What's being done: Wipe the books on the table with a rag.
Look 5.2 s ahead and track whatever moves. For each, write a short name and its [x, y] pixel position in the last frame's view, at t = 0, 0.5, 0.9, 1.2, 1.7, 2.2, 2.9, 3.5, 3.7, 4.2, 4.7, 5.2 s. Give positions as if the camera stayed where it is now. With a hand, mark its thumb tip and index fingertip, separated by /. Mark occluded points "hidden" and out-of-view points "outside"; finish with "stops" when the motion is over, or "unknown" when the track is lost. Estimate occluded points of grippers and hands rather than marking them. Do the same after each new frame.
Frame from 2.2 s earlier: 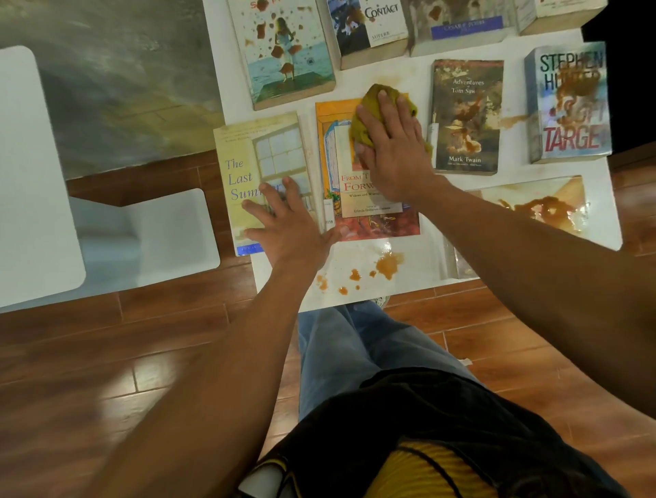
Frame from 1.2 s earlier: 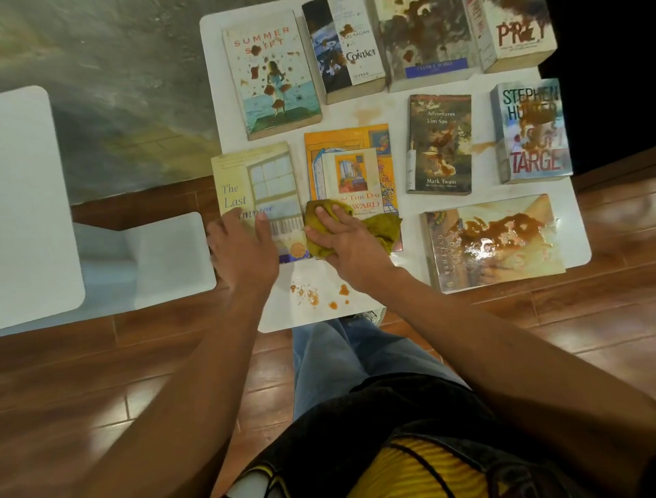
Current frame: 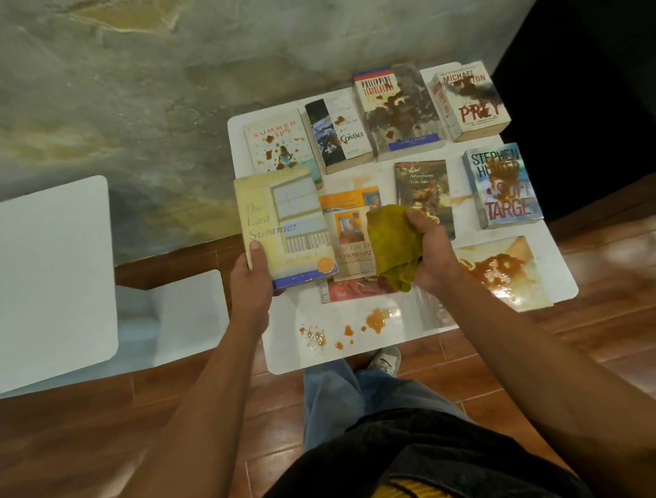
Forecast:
olive-yellow rag: [395, 244] [423, 244] [414, 255] [406, 266] [399, 271] [389, 260] [390, 263] [405, 246] [403, 225] [342, 219] [291, 231] [314, 284]
pale yellow book 'The Last Summer': [286, 228] [350, 243] [351, 244] [348, 248] [353, 245] [351, 245] [350, 242] [342, 231] [295, 226] [174, 208] [161, 204] [192, 205]
orange illustrated book: [356, 244] [356, 244] [356, 244] [356, 244] [356, 244] [356, 244] [384, 211] [378, 222] [343, 221] [227, 191] [215, 190] [246, 193]
left hand: [256, 243]/[269, 249] [322, 248]/[327, 259] [335, 256]/[323, 265] [337, 261]/[319, 265] [340, 260]/[319, 257] [341, 260]/[317, 270] [341, 248]/[332, 262] [327, 247]/[322, 248] [281, 247]/[282, 246] [165, 237]/[178, 235] [151, 233]/[163, 231] [182, 231]/[194, 230]
right hand: [404, 212]/[386, 216] [433, 214]/[415, 214] [422, 225]/[402, 228] [414, 235]/[391, 245] [408, 239]/[387, 248] [396, 233]/[393, 233] [399, 234]/[382, 237] [418, 217]/[392, 223] [416, 202]/[400, 201] [322, 221]/[336, 209] [254, 245]/[249, 223] [313, 311]/[294, 304]

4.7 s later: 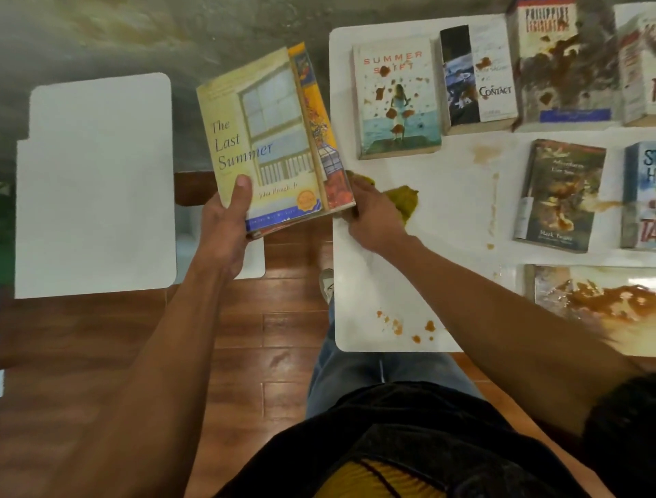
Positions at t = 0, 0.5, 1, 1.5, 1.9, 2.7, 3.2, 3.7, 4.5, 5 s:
olive-yellow rag: [390, 200] [401, 266] [473, 261] [487, 203] [473, 214] [487, 202] [458, 119] [484, 151] [461, 140] [429, 127]
pale yellow book 'The Last Summer': [260, 142] [297, 149] [331, 155] [364, 174] [377, 180] [419, 166] [399, 149] [387, 167] [369, 193] [378, 194]
orange illustrated book: [321, 133] [360, 145] [398, 154] [434, 175] [453, 180] [450, 172] [433, 182] [422, 158] [423, 152] [428, 170]
left hand: [247, 177]/[258, 175] [282, 182]/[292, 181] [313, 187]/[321, 184] [342, 202]/[346, 202] [358, 216]/[367, 216] [412, 178]/[436, 191] [453, 216]/[474, 233] [425, 200]/[462, 215] [412, 184]/[462, 206] [417, 174]/[448, 200]
right hand: [343, 207]/[340, 178] [394, 295]/[374, 283] [470, 283]/[453, 258] [481, 216]/[495, 192] [489, 190]/[470, 190] [474, 181]/[476, 153] [457, 153]/[452, 96] [471, 170]/[479, 124] [454, 161]/[452, 120] [442, 143]/[418, 96]

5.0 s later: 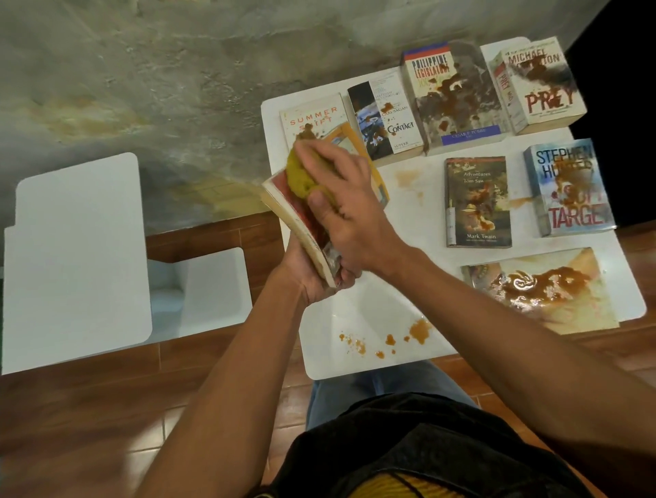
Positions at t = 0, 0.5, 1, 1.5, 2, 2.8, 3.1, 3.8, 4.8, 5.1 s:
olive-yellow rag: [305, 173] [315, 194] [387, 224] [386, 254] [385, 285] [384, 283] [382, 285] [425, 272] [467, 396] [447, 386]
pale yellow book 'The Last Summer': [295, 228] [288, 227] [298, 216] [338, 258] [317, 264] [325, 256] [322, 258] [322, 257] [320, 265] [320, 265]
orange illustrated book: [326, 203] [329, 192] [333, 217] [365, 264] [359, 271] [359, 250] [355, 248] [357, 297] stops
left hand: [325, 207]/[355, 224] [337, 196]/[360, 214] [320, 232]/[356, 259] [326, 256]/[334, 251] [321, 266]/[296, 256] [316, 263]/[291, 262] [314, 262]/[286, 267] [302, 279]/[291, 288] [328, 304]/[304, 269] [326, 305]/[309, 280]
right hand: [307, 185]/[299, 150] [313, 210]/[314, 169] [388, 197]/[394, 183] [376, 209]/[357, 217] [362, 237]/[349, 260] [348, 246]/[352, 256] [345, 247]/[355, 258] [440, 248]/[439, 243] [472, 373]/[461, 370] [452, 354]/[441, 349]

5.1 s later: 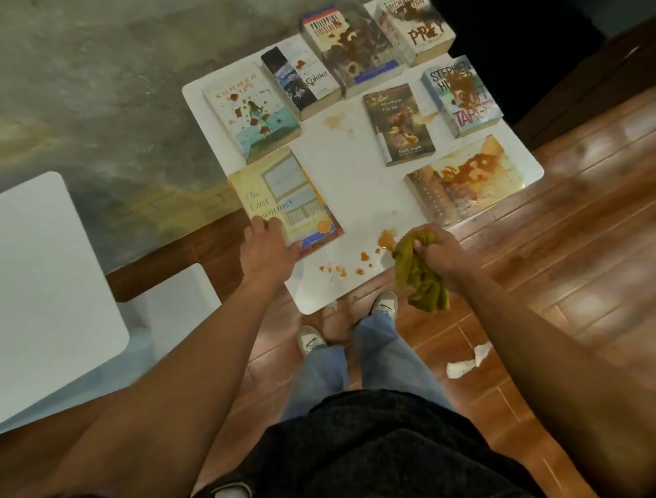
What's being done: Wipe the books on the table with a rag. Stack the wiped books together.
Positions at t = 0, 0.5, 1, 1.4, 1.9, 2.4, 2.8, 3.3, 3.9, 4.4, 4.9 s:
olive-yellow rag: [420, 270] [400, 258] [403, 245] [394, 225] [367, 261] [308, 289] [342, 301] [365, 269] [385, 188] [505, 115] [545, 87]
left hand: [298, 239]/[276, 225] [299, 241]/[277, 225] [309, 255]/[280, 227] [298, 257]/[281, 229] [299, 257]/[280, 224] [298, 258]/[279, 224] [295, 258]/[276, 225] [296, 259]/[277, 244] [363, 138]/[383, 169] [505, 65]/[482, 86] [564, 67]/[529, 61]
right hand: [415, 244]/[406, 241] [417, 247]/[415, 242] [404, 249]/[407, 239] [406, 213]/[404, 216] [366, 269]/[374, 240] [311, 301]/[311, 269] [343, 271]/[331, 263] [380, 227]/[353, 235] [402, 151]/[373, 134] [519, 85]/[498, 78] [571, 44]/[552, 33]

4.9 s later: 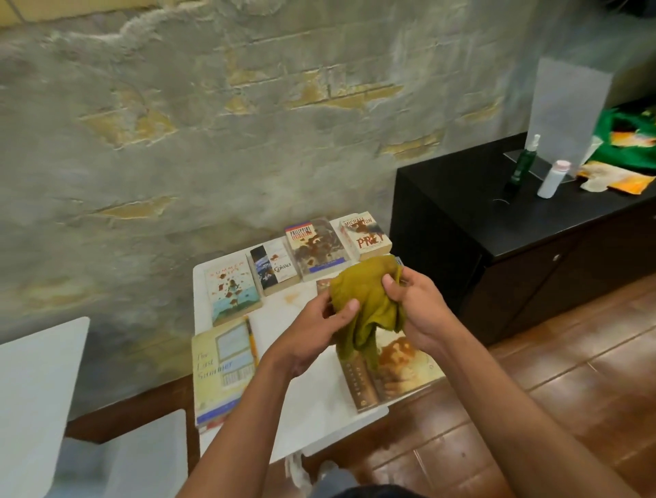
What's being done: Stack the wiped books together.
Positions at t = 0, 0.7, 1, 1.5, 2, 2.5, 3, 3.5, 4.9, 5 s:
olive-yellow rag: [366, 303] [368, 274] [366, 276] [397, 288] [453, 367] [427, 376] [431, 369] [410, 381] [369, 381] [373, 385]
left hand: [356, 296]/[356, 285] [360, 254]/[362, 257] [355, 251]/[375, 264] [389, 285]/[392, 289] [357, 341]/[347, 327] [367, 391]/[338, 341] stops
right hand: [381, 277]/[371, 268] [394, 271]/[380, 251] [362, 273]/[370, 246] [413, 280]/[403, 280] [448, 353]/[456, 349] [427, 359]/[433, 358] [431, 357]/[438, 367] [405, 365]/[414, 373] [366, 378]/[374, 385] [369, 381]/[377, 387]

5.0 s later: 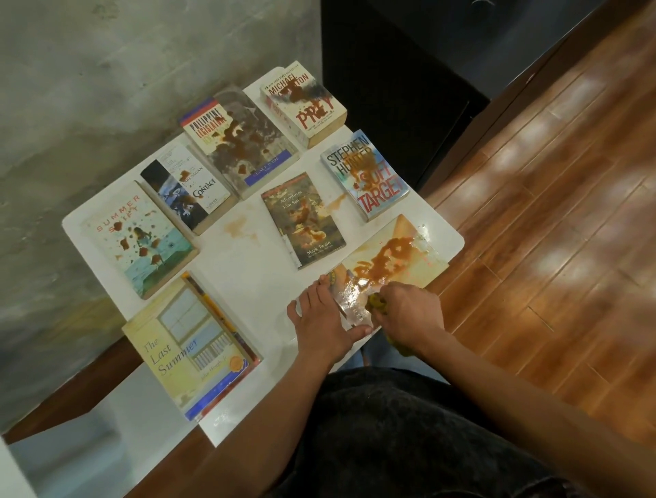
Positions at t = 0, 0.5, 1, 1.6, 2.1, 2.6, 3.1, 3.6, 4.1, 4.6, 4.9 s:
olive-yellow rag: [379, 308] [356, 301] [351, 303] [382, 303] [404, 288] [427, 271] [423, 272] [421, 254] [428, 264] [427, 253] [426, 255]
left hand: [372, 318]/[322, 275] [369, 321]/[319, 275] [370, 323]/[320, 277] [370, 323]/[320, 277] [369, 322]/[317, 273] [371, 321]/[319, 272] [366, 321]/[318, 274] [362, 319]/[315, 280] [363, 324]/[319, 287] stops
right hand: [374, 305]/[384, 308] [356, 302]/[360, 304] [352, 303]/[359, 305] [377, 302]/[381, 300] [403, 286]/[409, 285] [426, 258]/[433, 267] [417, 257]/[425, 262] [405, 246]/[417, 241] [410, 261]/[423, 251] [409, 250]/[423, 241] [410, 252]/[423, 243]

